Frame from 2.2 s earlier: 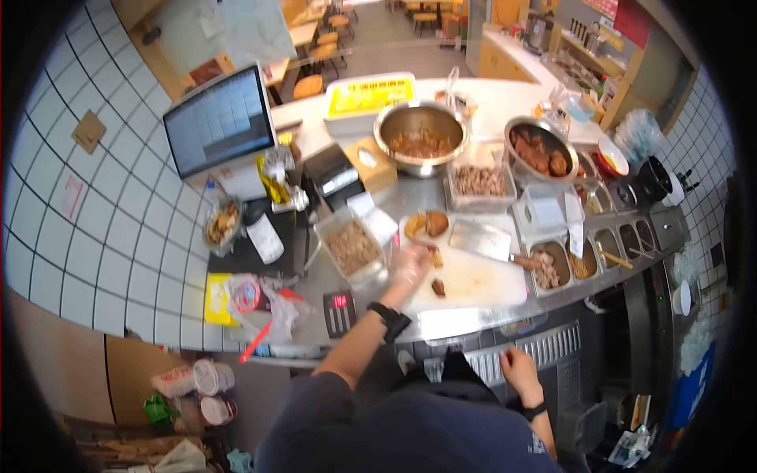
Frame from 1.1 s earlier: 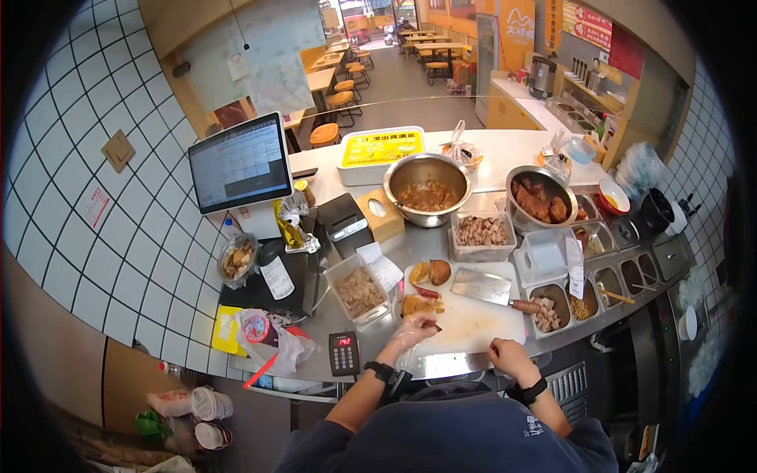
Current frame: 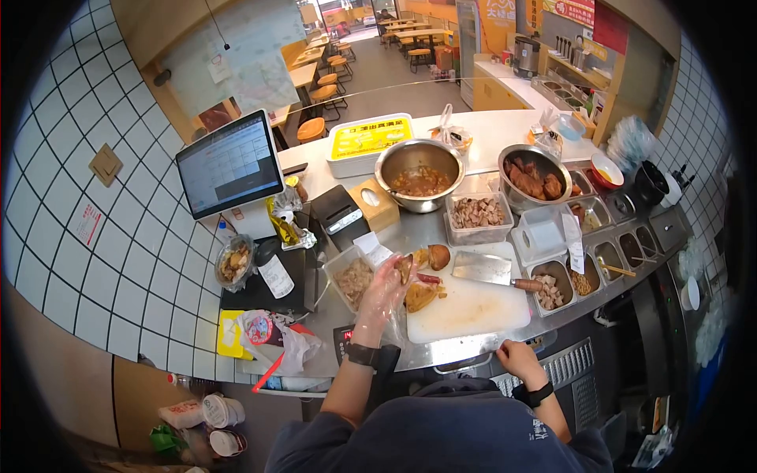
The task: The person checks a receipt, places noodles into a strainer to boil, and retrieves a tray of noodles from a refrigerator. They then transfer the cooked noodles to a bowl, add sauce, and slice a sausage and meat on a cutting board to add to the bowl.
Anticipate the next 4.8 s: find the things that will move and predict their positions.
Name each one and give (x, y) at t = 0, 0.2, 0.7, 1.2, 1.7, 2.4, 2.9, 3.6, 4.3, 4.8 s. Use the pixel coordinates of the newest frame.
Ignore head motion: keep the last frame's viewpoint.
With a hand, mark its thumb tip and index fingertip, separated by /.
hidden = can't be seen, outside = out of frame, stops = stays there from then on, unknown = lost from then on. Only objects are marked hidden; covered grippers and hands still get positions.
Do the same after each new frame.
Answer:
small dark piece of cooked meat: (405, 267) (405, 270) (432, 268) (470, 302) (484, 293) stops
left hand: (399, 272)/(400, 255) (400, 275)/(403, 257) (439, 279)/(432, 253) (472, 311)/(467, 299) (480, 300)/(478, 295) (474, 302)/(480, 298) stops

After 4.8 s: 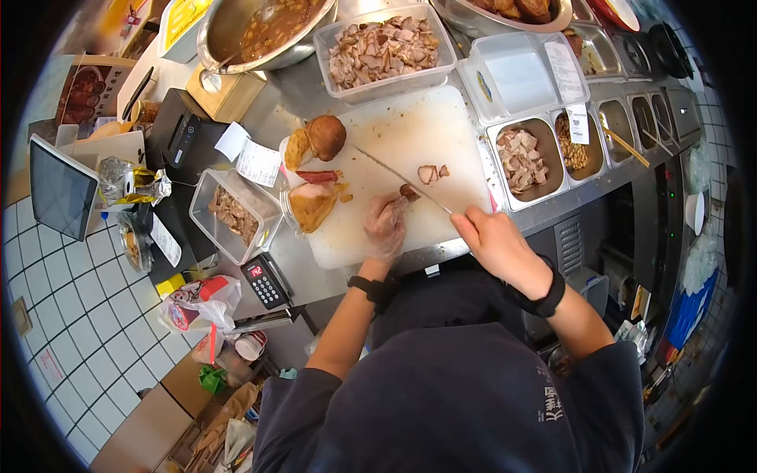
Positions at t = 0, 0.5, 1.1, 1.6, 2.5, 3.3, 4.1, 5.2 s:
small dark piece of cooked meat: (409, 193) (408, 192) (408, 191) (409, 196) (404, 200) (389, 196) stops
cleaver with wooden handle: (408, 183) (404, 199) (405, 183) (414, 162) (404, 185) (386, 176) (389, 175) (396, 180)
left hand: (396, 208)/(401, 204) (395, 211)/(396, 208) (396, 207)/(401, 204) (395, 208)/(404, 194) (398, 202)/(396, 197) (363, 226)/(361, 226) (359, 226)/(354, 229) (353, 185)/(352, 189)
right hand: (457, 220)/(473, 228) (443, 237)/(464, 240) (450, 215)/(467, 229) (459, 202)/(472, 215) (449, 227)/(461, 241) (425, 213)/(441, 225) (431, 212)/(445, 230) (440, 224)/(454, 239)

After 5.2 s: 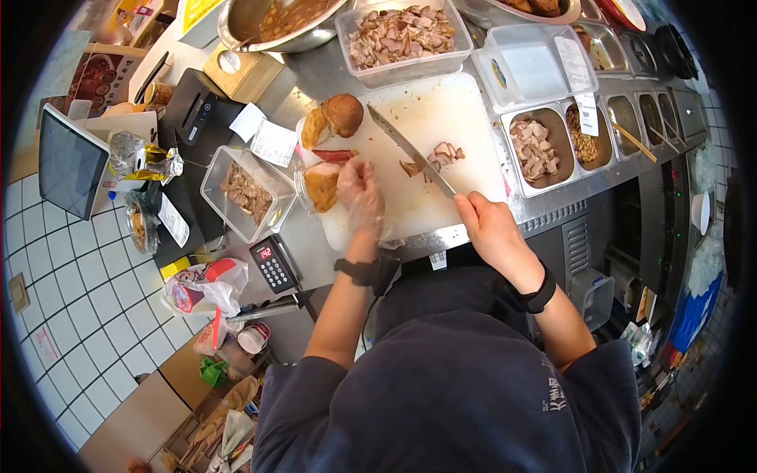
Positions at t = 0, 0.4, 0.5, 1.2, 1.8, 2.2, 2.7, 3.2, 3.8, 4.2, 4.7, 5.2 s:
cleaver with wooden handle: (415, 155) (402, 153) (396, 156) (395, 151) (393, 152) (393, 153) (396, 156) (418, 166) (435, 172) (444, 42) (512, 96) (458, 156)
bunch of meat slices: (444, 156) (444, 156) (444, 156) (444, 156) (444, 156) (444, 156) (444, 156) (444, 156) (428, 164) (400, 36) hidden hidden
left hand: (370, 163)/(368, 168) (353, 193)/(354, 197) (351, 198)/(353, 201) (349, 195)/(351, 200) (346, 201)/(349, 206) (347, 201)/(350, 207) (351, 199)/(354, 206) (352, 207)/(354, 208) (444, 157)/(426, 131) (420, 23)/(405, 6) (417, 41)/(417, 33) (401, 54)/(396, 46)
right hand: (459, 198)/(471, 216) (444, 195)/(459, 212) (435, 196)/(452, 211) (437, 191)/(453, 205) (434, 194)/(449, 209) (434, 190)/(449, 206) (437, 190)/(451, 207) (455, 200)/(463, 215) (468, 202)/(459, 231) (474, 85)/(455, 120) (550, 161)/(534, 193) (481, 187)/(491, 172)

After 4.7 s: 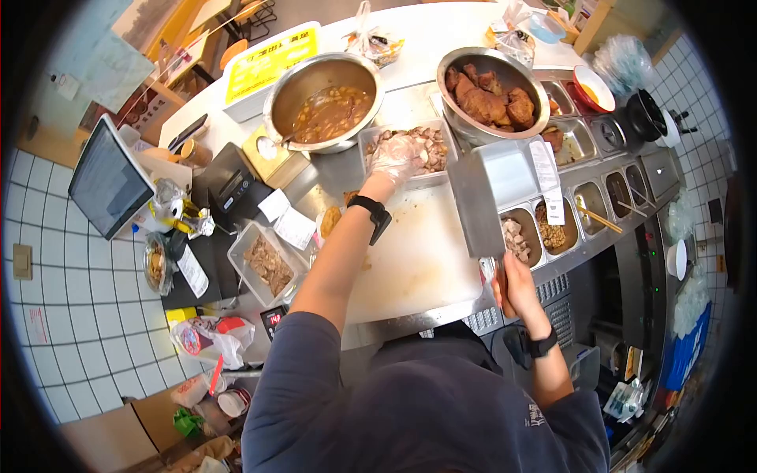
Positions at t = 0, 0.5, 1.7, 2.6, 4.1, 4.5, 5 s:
cleaver with wooden handle: (478, 210) (425, 248) hidden hidden (427, 243) stops
metal noodle strainer with black handle: hidden hidden (700, 269) (720, 267) hidden hidden hidden
left hand: (418, 160)/(418, 153) (406, 178)/(403, 170) (679, 244)/(677, 241) (685, 227)/(683, 227) (592, 398)/(586, 401) (563, 404)/(555, 409) (597, 281)/(584, 281)
right hand: (508, 252)/(497, 277) (459, 276)/(467, 264) (686, 287)/(686, 290) (713, 282)/(715, 278) (632, 285)/(630, 281) (629, 282)/(629, 288) (620, 267)/(618, 270)

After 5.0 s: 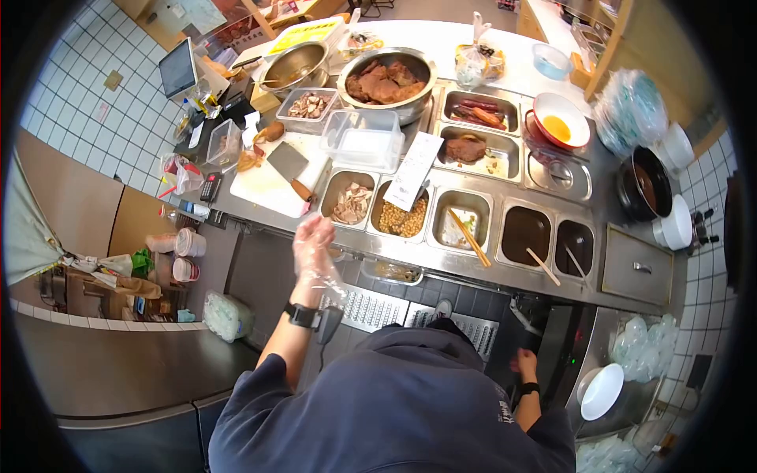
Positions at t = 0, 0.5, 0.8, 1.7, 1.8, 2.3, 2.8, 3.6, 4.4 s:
metal noodle strainer with black handle: hidden hidden hidden hidden hidden hidden hidden (650, 456) (631, 458)
left hand: (327, 224)/(316, 216) (323, 177)/(301, 181) (256, 168)/(258, 181) (294, 98)/(297, 96) (297, 98)/(301, 95) (347, 120)/(347, 118) (621, 426)/(636, 415) unknown
right hand: (519, 348)/(517, 351) (322, 242)/(335, 226) (273, 215)/(277, 212) (373, 265)/(377, 269) (375, 271)/(378, 276) (436, 366)/(438, 370) outside outside (593, 472)/(590, 465)

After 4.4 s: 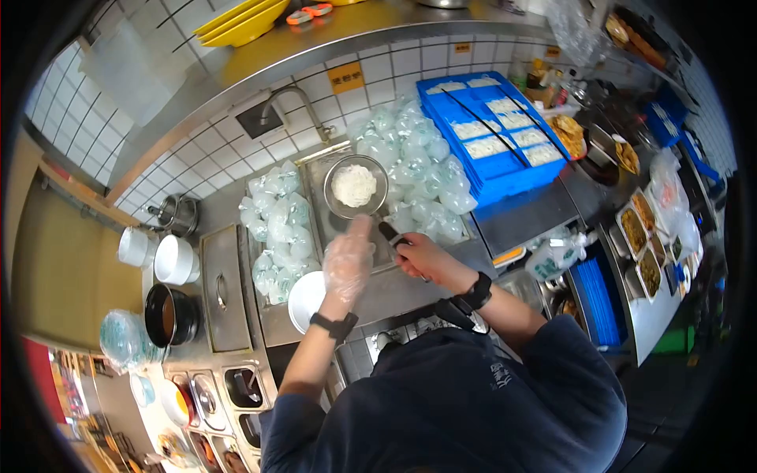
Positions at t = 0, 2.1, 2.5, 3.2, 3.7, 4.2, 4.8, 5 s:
metal noodle strainer with black handle: (355, 187) (346, 213) (338, 215) stops
portion of white noodles: (354, 186) (321, 305) (315, 340) (315, 422) outside outside (233, 447) (231, 453)
white bowl: (310, 303) (321, 306) (306, 345) (307, 411) outside (266, 468) (249, 431) (249, 436)
small metal sauce ladle: (251, 380) (251, 380) (251, 380) (251, 380) (251, 380) (249, 390) (243, 423) (242, 397)
left hand: (367, 251)/(365, 226) (307, 339)/(304, 322) (309, 373)/(305, 357) (315, 446)/(310, 435) outside outside (245, 456)/(246, 452) (246, 461)/(245, 457)
right hand: (393, 252)/(391, 257) (362, 229)/(361, 233) (464, 144)/(468, 140) (405, 309)/(411, 305) (310, 383)/(313, 377) (256, 386)/(262, 381) (256, 416)/(260, 415) (256, 397)/(263, 396)

